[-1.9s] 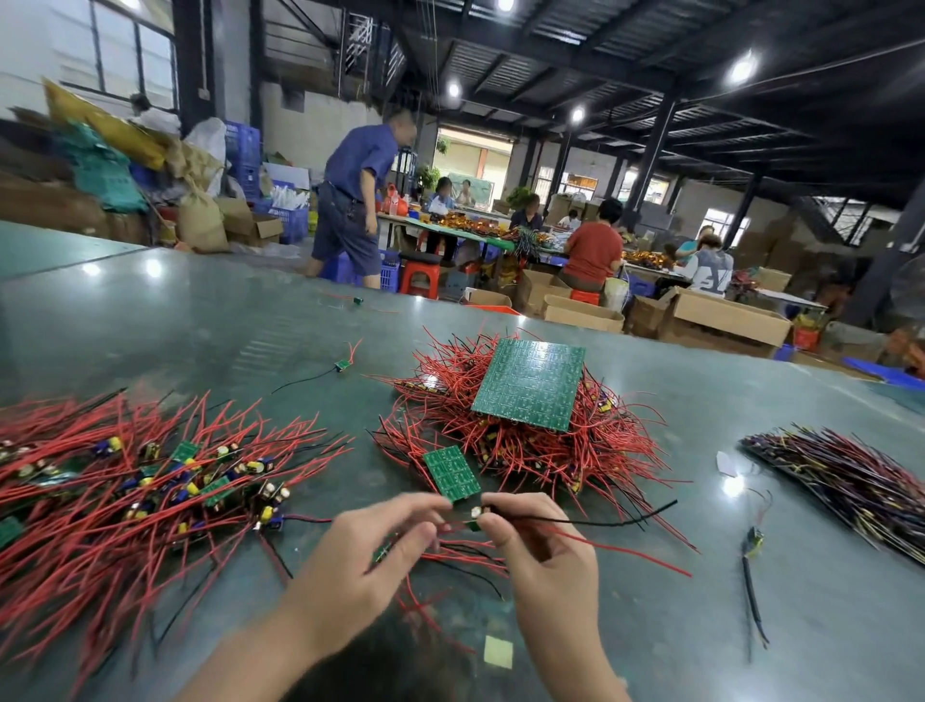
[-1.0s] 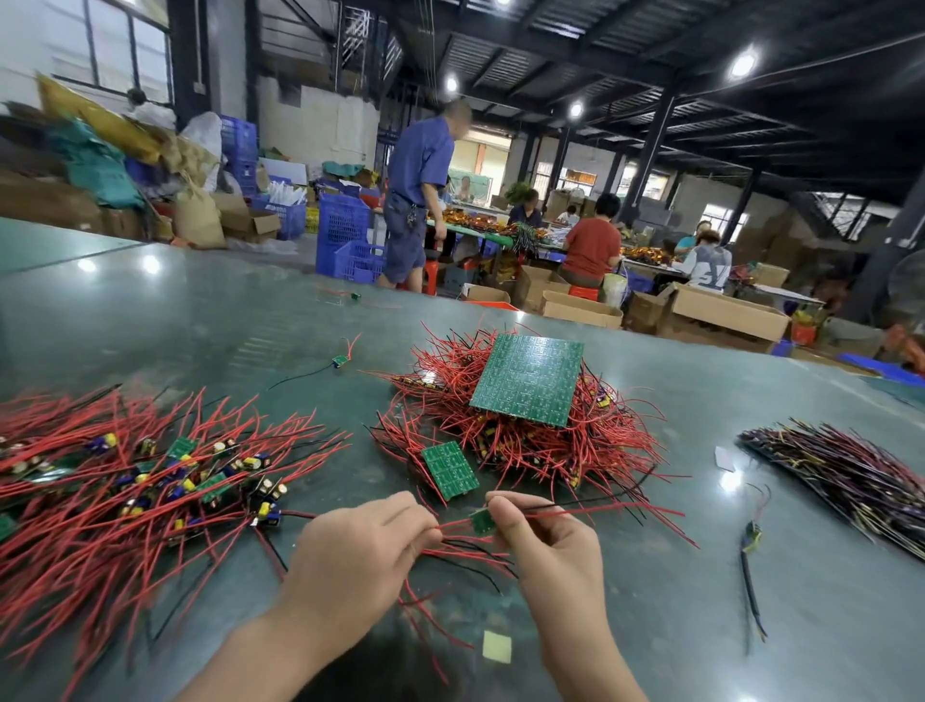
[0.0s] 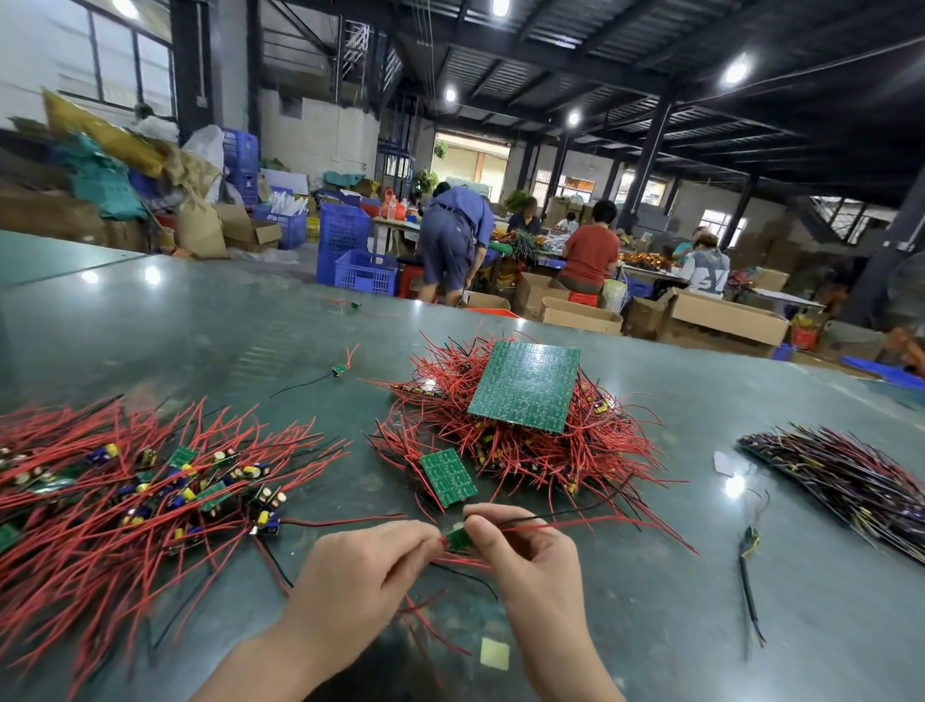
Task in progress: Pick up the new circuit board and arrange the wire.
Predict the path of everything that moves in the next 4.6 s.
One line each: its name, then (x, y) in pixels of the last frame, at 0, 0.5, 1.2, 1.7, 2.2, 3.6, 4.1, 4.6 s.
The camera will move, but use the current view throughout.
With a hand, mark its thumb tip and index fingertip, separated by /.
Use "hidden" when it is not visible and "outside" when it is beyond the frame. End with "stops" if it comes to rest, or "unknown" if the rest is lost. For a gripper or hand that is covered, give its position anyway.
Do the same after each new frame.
small wired circuit module: (458, 538) (497, 513) (269, 412) (162, 487) stops
small wired circuit module: hidden hidden (405, 540) (414, 543) (415, 550) (456, 557) (465, 573) (462, 569)
left hand: (443, 539)/(444, 546) (417, 532)/(417, 537) (256, 426)/(260, 405) (414, 563)/(413, 514) (399, 556)/(399, 528) unknown
right hand: (463, 526)/(461, 523) (503, 501)/(500, 498) (451, 541)/(461, 496) (462, 542)/(448, 525) (424, 582)/(422, 537) (451, 536)/(447, 531) (458, 540)/(451, 543) (460, 539)/(460, 537)

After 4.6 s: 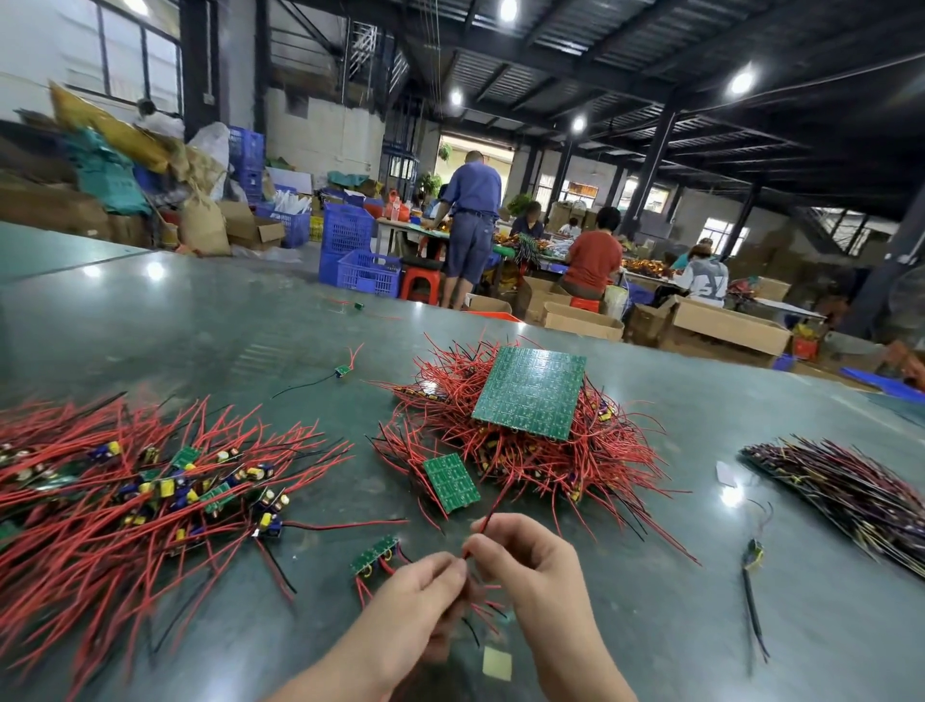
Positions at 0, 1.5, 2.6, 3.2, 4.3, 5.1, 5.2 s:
small wired circuit module: (468, 579) (496, 613) (428, 536) (394, 521) (339, 494) (275, 437) (238, 457)
left hand: (460, 563)/(458, 597) (503, 597)/(480, 670) (441, 544)/(445, 520) (392, 502)/(404, 495) (331, 478)/(337, 470) (266, 428)/(272, 414) (242, 427)/(252, 419)
right hand: (465, 547)/(466, 545) (564, 498)/(553, 501) (440, 561)/(434, 596) (418, 582)/(399, 591) (412, 611)/(399, 618) (479, 537)/(466, 550) (474, 546)/(456, 552)

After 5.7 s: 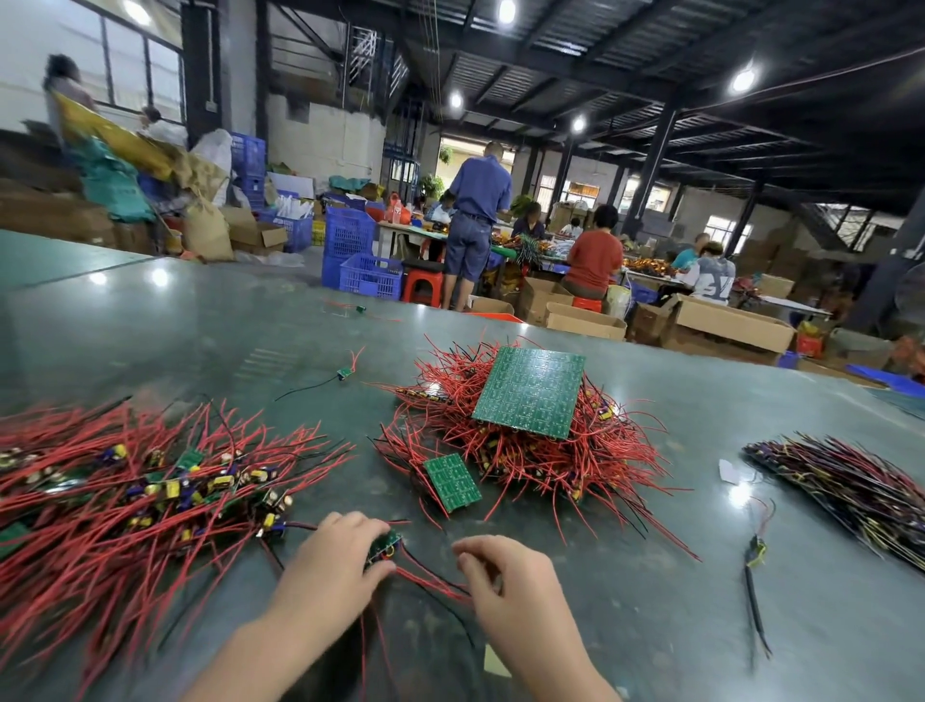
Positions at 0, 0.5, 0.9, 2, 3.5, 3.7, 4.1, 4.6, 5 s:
small wired circuit module: (387, 541) (417, 542) (447, 542) (497, 514) (459, 566) (476, 560) (489, 570) (480, 581) (467, 560)
small wired circuit module: (371, 554) (398, 557) (425, 543) (420, 566) stops
left hand: (406, 545)/(398, 505) (413, 541)/(413, 538) (406, 518)/(437, 542) (387, 563)/(447, 519) (448, 590)/(475, 588) (469, 565)/(492, 584) (479, 579)/(502, 595) (470, 578)/(495, 596) (457, 566)/(468, 607)
right hand: (462, 550)/(441, 541) (544, 509)/(530, 487) (450, 549)/(445, 543) (501, 522)/(488, 503) (466, 543)/(456, 546) (484, 529)/(478, 536) (513, 516)/(502, 521) (564, 494)/(554, 492) (536, 492)/(512, 494)

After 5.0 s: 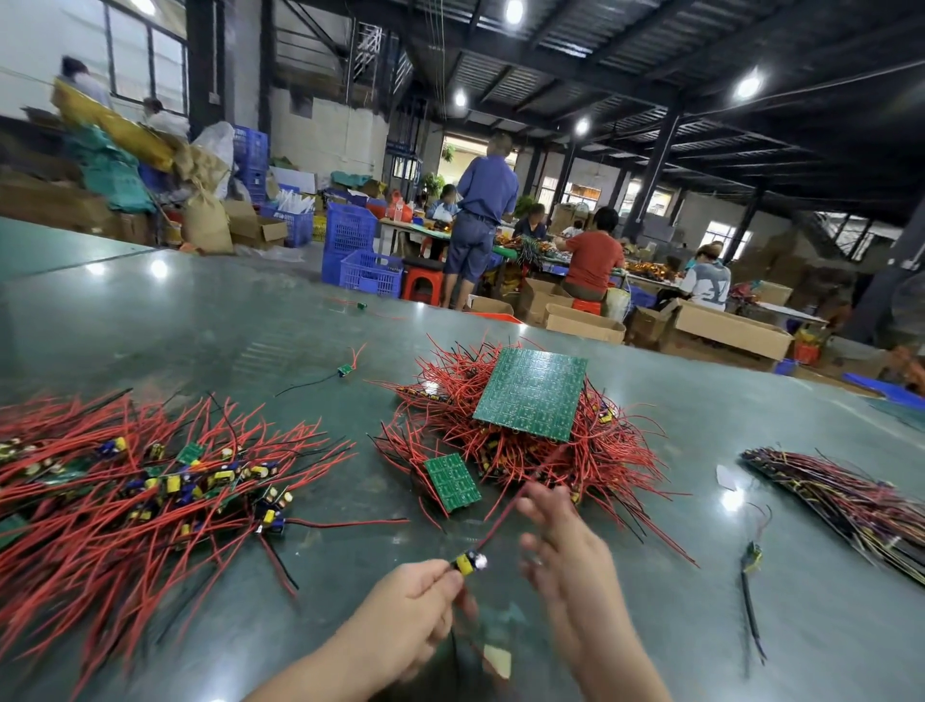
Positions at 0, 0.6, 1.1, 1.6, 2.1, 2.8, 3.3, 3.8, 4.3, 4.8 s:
small wired circuit module: (470, 562) (471, 547) (503, 530) (558, 507) (554, 509) (431, 491) (218, 447) stops
small wired circuit module: (424, 567) (424, 567) (424, 567) (424, 567) (424, 567) (424, 567) (424, 567) (454, 562) (466, 569) (467, 570)
left hand: (458, 567)/(469, 608) (468, 556)/(470, 589) (461, 563)/(460, 601) (473, 578)/(485, 603) (448, 564)/(470, 549) (426, 505)/(427, 492) (425, 612)/(431, 541) (456, 569)/(468, 572) (469, 598)/(484, 577) (457, 585)/(470, 589)
right hand: (539, 495)/(515, 496) (466, 539)/(458, 537) (495, 516)/(485, 524) (559, 500)/(543, 497) (552, 500)/(539, 501) (455, 524)/(453, 512) (483, 558)/(457, 544) (486, 545)/(474, 519) (470, 540)/(462, 546) (478, 536)/(469, 544)

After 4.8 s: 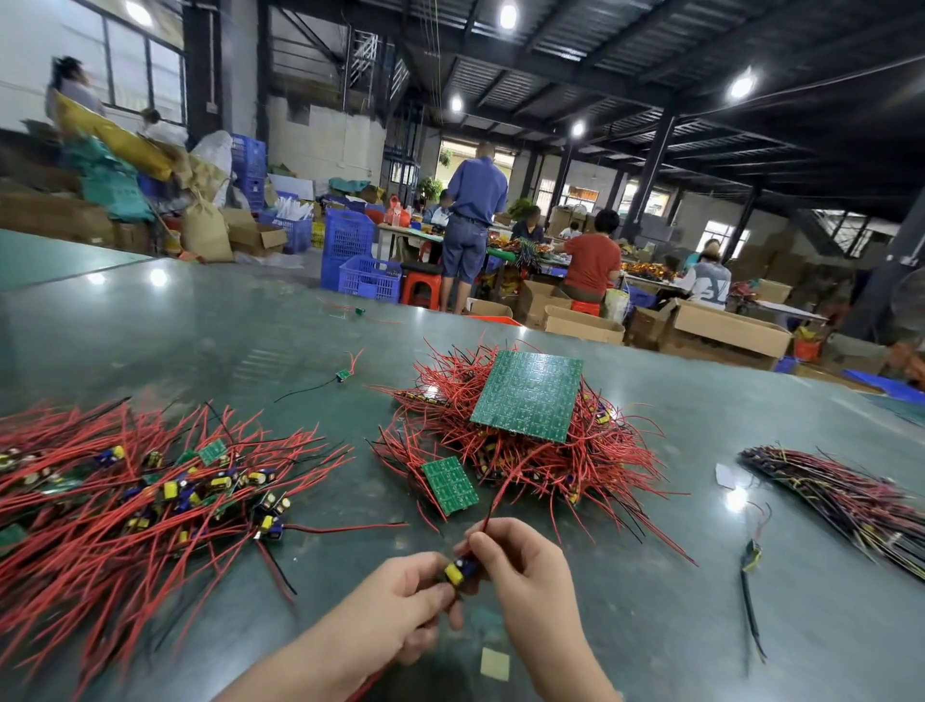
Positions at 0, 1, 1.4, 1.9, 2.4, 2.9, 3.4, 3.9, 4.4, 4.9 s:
small wired circuit module: (461, 572) (437, 609) (434, 597) (426, 600) (443, 613) (410, 608) (377, 602) (397, 535) (431, 534) (409, 519)
left hand: (454, 588)/(467, 591) (462, 589)/(477, 611) (454, 556)/(458, 603) (455, 564)/(445, 617) (465, 573)/(453, 643) (453, 593)/(424, 628) (421, 602)/(386, 619) (409, 517)/(419, 514) (437, 541)/(445, 526) (410, 527)/(411, 518)
right hand: (474, 539)/(465, 546) (452, 547)/(456, 551) (455, 543)/(465, 558) (477, 523)/(482, 539) (520, 511)/(507, 518) (543, 513)/(529, 514) (532, 522)/(517, 531) (460, 530)/(436, 544) (428, 565)/(428, 578) (427, 566)/(425, 577)

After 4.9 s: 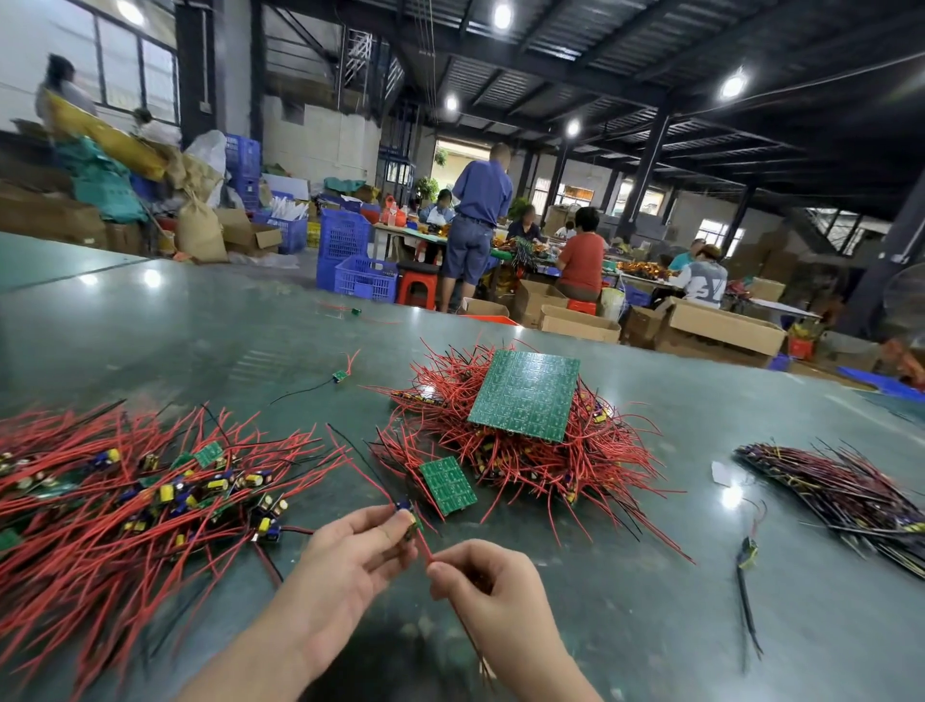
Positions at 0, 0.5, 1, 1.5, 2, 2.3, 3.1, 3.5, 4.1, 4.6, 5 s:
small wired circuit module: (408, 520) (348, 479) (325, 457) (314, 442) (244, 463) (203, 475) stops
small green circuit board panel with red wires: (448, 485) (448, 485) (448, 485) (448, 485) (448, 485) (448, 485) (486, 482) (491, 536) (463, 551) (452, 562) (456, 568)
left hand: (409, 528)/(410, 519) (349, 483)/(354, 478) (327, 461)/(329, 452) (311, 445)/(315, 436) (204, 461)/(169, 417) (416, 521)/(404, 463) (481, 526)/(487, 410) (517, 620)/(462, 444) (453, 562)/(444, 518) (450, 568)/(444, 529) (450, 581)/(440, 542)
right hand: (426, 567)/(424, 578) (416, 567)/(420, 589) (420, 573)/(419, 591) (409, 580)/(398, 582) (434, 560)/(419, 545) (442, 561)/(421, 549) (533, 513)/(524, 498) (489, 526)/(486, 502) (467, 541)/(468, 498) (457, 558)/(452, 518) (463, 563)/(456, 527)

